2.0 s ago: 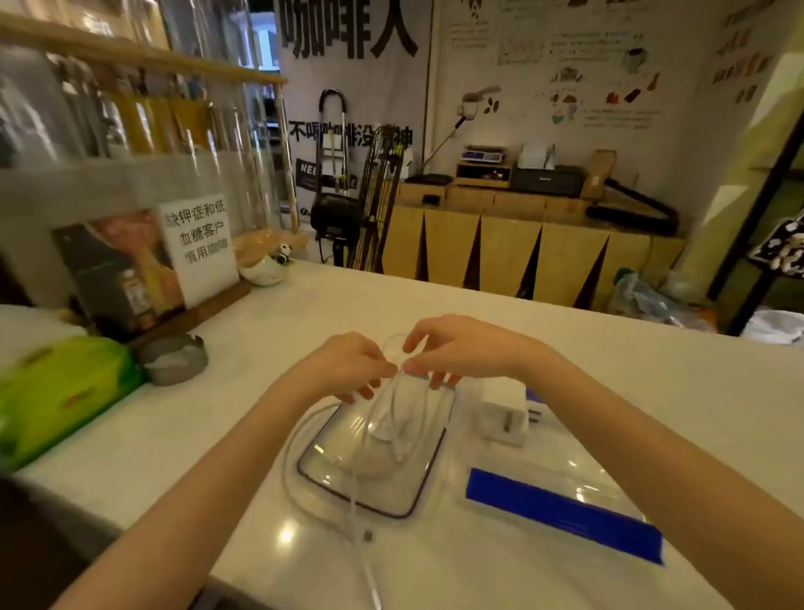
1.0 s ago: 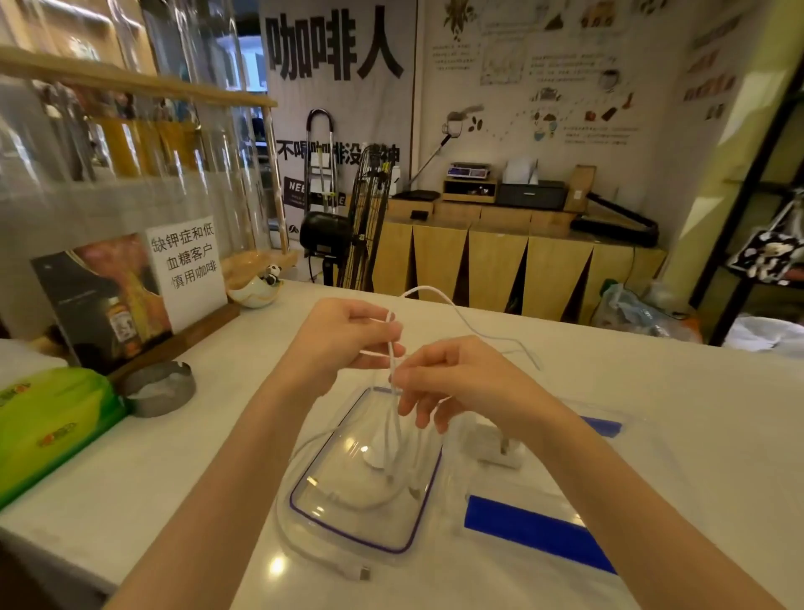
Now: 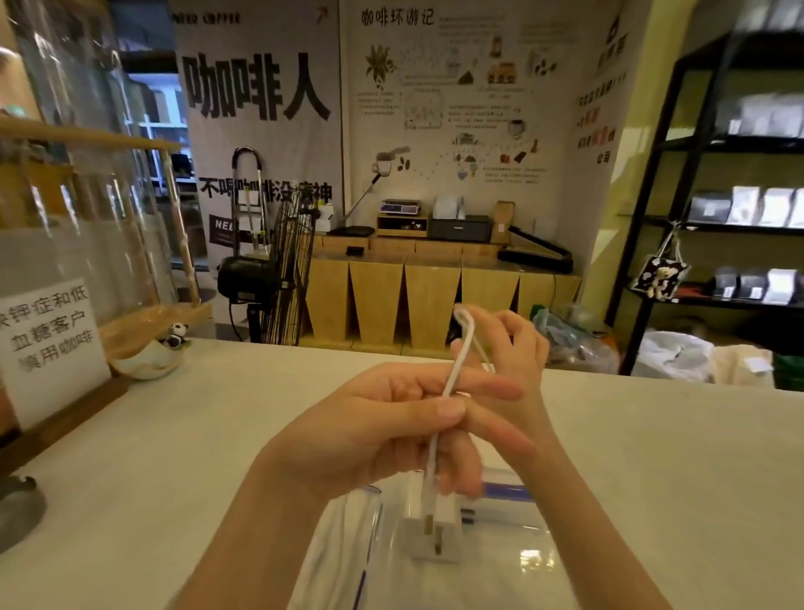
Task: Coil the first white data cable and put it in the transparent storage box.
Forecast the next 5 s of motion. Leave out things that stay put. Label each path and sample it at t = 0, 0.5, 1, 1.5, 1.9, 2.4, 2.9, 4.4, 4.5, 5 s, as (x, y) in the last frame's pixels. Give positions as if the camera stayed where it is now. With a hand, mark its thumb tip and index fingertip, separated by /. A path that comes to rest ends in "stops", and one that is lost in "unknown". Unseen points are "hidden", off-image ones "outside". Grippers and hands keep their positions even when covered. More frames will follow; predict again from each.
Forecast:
white data cable: (462, 346) (349, 429) (421, 384) (365, 345) (342, 383) (431, 385) (341, 372) (368, 324) (361, 329) (356, 362)
left hand: (478, 402)/(535, 392) (354, 322)/(385, 305) (433, 368)/(460, 409) (339, 281)/(396, 276) (344, 317)/(371, 311) (435, 350)/(452, 429) (303, 284)/(349, 295) (329, 283)/(360, 286) (321, 288)/(357, 287) (357, 311)/(389, 316)
right hand: (447, 341)/(448, 311) (353, 485)/(338, 481) (443, 374)/(421, 346) (386, 406)/(356, 409) (364, 425)/(334, 399) (456, 347)/(440, 314) (342, 436)/(326, 419) (393, 377)/(368, 394) (376, 384)/(344, 408) (384, 438)/(360, 432)

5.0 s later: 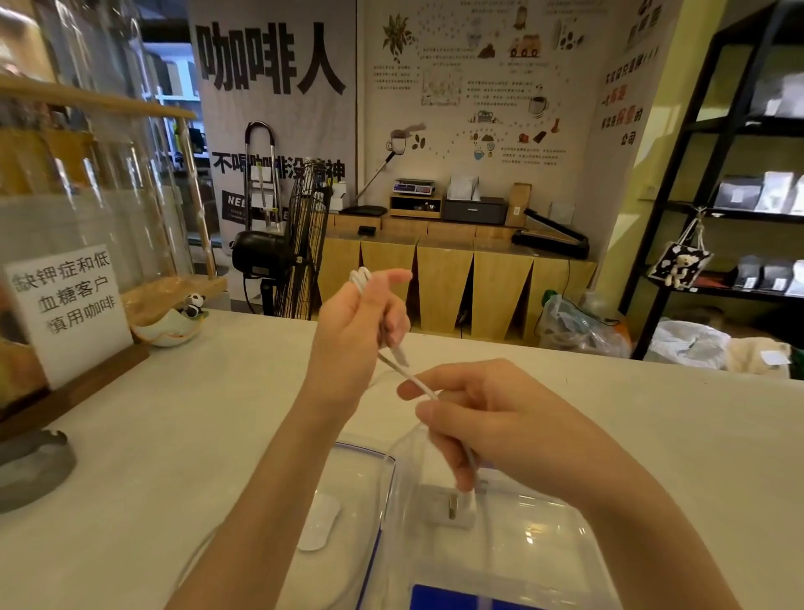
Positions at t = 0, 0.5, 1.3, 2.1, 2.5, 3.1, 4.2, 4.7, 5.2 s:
white data cable: (379, 327) (453, 370) (397, 349) (468, 387) (499, 358) (506, 352) (479, 356) (483, 350) (465, 332)
left hand: (381, 277)/(413, 283) (459, 317)/(465, 395) (400, 299)/(433, 315) (466, 308)/(486, 392) (509, 345)/(503, 339) (502, 336)/(478, 341) (466, 338)/(474, 363) (469, 329)/(479, 353) (442, 312)/(451, 347)
right hand: (408, 401)/(383, 395) (505, 319)/(475, 317) (415, 393)/(406, 396) (465, 323)/(458, 376) (530, 286)/(522, 357) (534, 286)/(528, 356) (485, 323)/(468, 318) (484, 332)/(473, 308) (510, 304)/(498, 346)

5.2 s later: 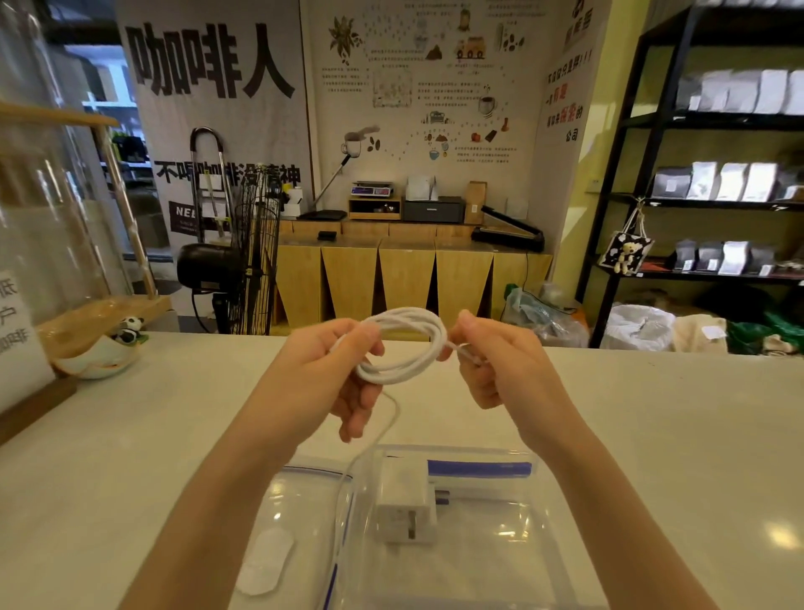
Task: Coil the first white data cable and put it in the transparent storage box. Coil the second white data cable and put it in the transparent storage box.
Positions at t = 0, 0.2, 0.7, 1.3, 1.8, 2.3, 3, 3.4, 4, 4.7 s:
white data cable: (402, 345) (397, 356) (472, 453) (515, 518) (510, 524) (503, 525) stops
white data cable: (349, 472) (349, 472) (349, 472) (349, 472) (349, 472) (349, 472) (229, 484) (225, 494) (233, 504) (289, 406)
left hand: (379, 324)/(390, 362) (377, 329)/(386, 370) (466, 412)/(464, 441) (493, 488)/(480, 511) (476, 497)/(469, 520) (467, 470)/(483, 459) (142, 591)/(147, 562) (147, 572)/(164, 555) (294, 425)/(318, 451) (315, 380)/(378, 368)
right hand: (450, 310)/(438, 356) (448, 338)/(463, 384) (491, 423)/(480, 463) (537, 504)/(546, 505) (530, 489)/(514, 475) (473, 428)/(486, 443) outside (211, 602)/(221, 596) (290, 487)/(280, 473) (323, 402)/(288, 412)

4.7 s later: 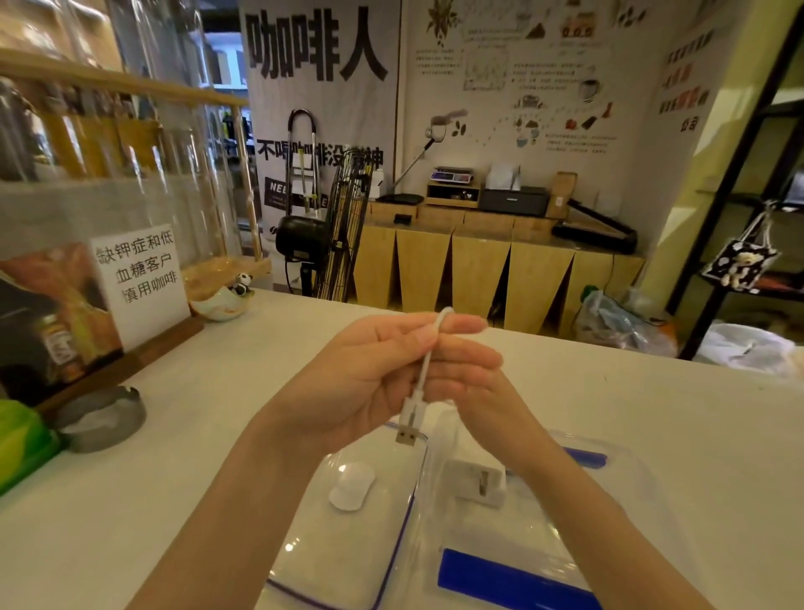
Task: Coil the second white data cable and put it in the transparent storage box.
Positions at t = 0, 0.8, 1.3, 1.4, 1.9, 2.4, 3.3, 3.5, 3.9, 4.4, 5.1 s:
white data cable: (433, 340) (391, 366) (467, 342) (463, 325) (398, 333) (407, 298) (425, 282) (391, 301) (447, 334) (444, 311) (399, 300)
left hand: (439, 330)/(493, 328) (411, 292)/(435, 305) (461, 288)/(482, 329) (455, 259)/(485, 275) (383, 238)/(413, 243) (430, 296)/(416, 316) (398, 216)/(414, 230) (363, 222)/(383, 237) (460, 298)/(466, 348) (440, 245)/(447, 273) (412, 269)/(438, 280)
right hand: (425, 357)/(395, 361) (407, 363)/(394, 364) (477, 296)/(455, 274) (469, 297)/(444, 264) (405, 366)/(382, 346) (422, 352)/(407, 344) (408, 336)/(378, 350) (356, 389)/(325, 396) (476, 318)/(448, 331) (468, 299)/(435, 299) (423, 355)/(392, 362)

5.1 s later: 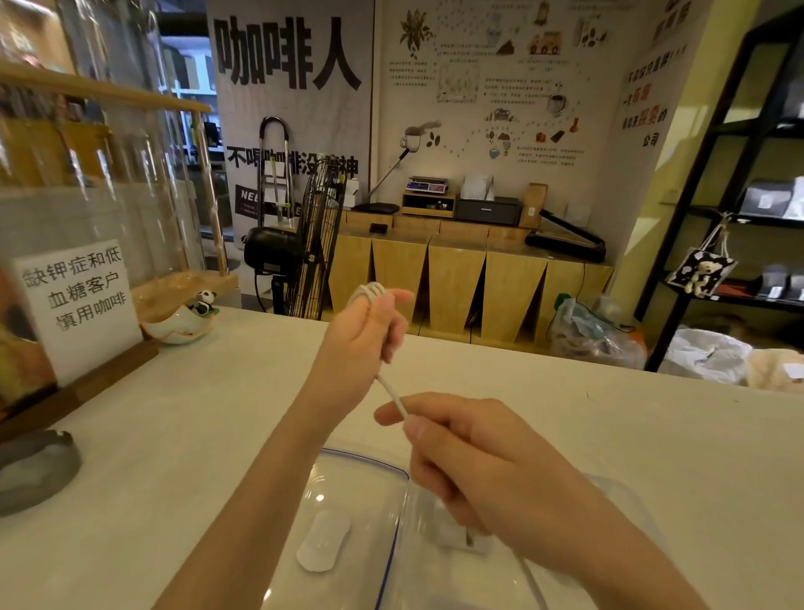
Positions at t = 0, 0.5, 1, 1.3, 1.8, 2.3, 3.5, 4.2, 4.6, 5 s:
white data cable: (374, 327) (442, 370) (372, 332) (427, 327) (461, 381) (499, 366) (482, 378) (476, 346) (472, 358) (486, 437)
left hand: (388, 295)/(417, 306) (455, 320)/(456, 420) (354, 261)/(407, 282) (455, 321)/(479, 352) (477, 314)/(460, 401) (509, 346)/(511, 348) (466, 340)/(469, 378) (456, 321)/(462, 369) (458, 326)/(451, 376) (483, 388)/(459, 432)
right hand: (402, 402)/(365, 410) (524, 321)/(492, 363) (380, 420)/(361, 420) (413, 409)/(418, 429) (483, 343)/(444, 372) (517, 306)/(501, 358) (471, 349)/(450, 338) (490, 326)/(468, 311) (515, 321)/(478, 369) (528, 422)/(541, 489)

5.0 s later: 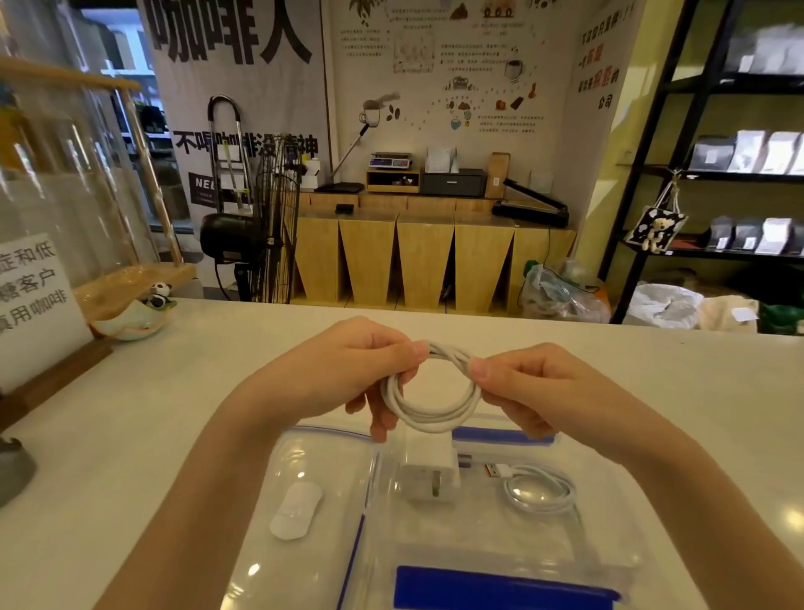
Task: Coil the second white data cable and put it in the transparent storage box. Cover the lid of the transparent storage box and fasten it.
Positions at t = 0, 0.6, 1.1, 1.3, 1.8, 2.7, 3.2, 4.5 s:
white data cable: (431, 387) (483, 498) (472, 512) (472, 516) (470, 524) stops
clear box lid with blue rim: (299, 512) (299, 512) (299, 512) (299, 512) (299, 512) (290, 520) (282, 406) (514, 480)
left hand: (430, 343)/(408, 387) (487, 467)/(477, 474) (462, 503)/(451, 504) (469, 498)/(448, 521) (451, 465)/(455, 478) (200, 506)/(214, 480) (206, 358)/(240, 382) (504, 560)/(494, 500)
right hand: (468, 368)/(484, 429) (498, 486)/(492, 480) (474, 505)/(472, 508) (470, 506)/(470, 505) (454, 458)/(449, 461) (341, 409)/(339, 410) (382, 307)/(371, 307) (621, 518)/(612, 482)

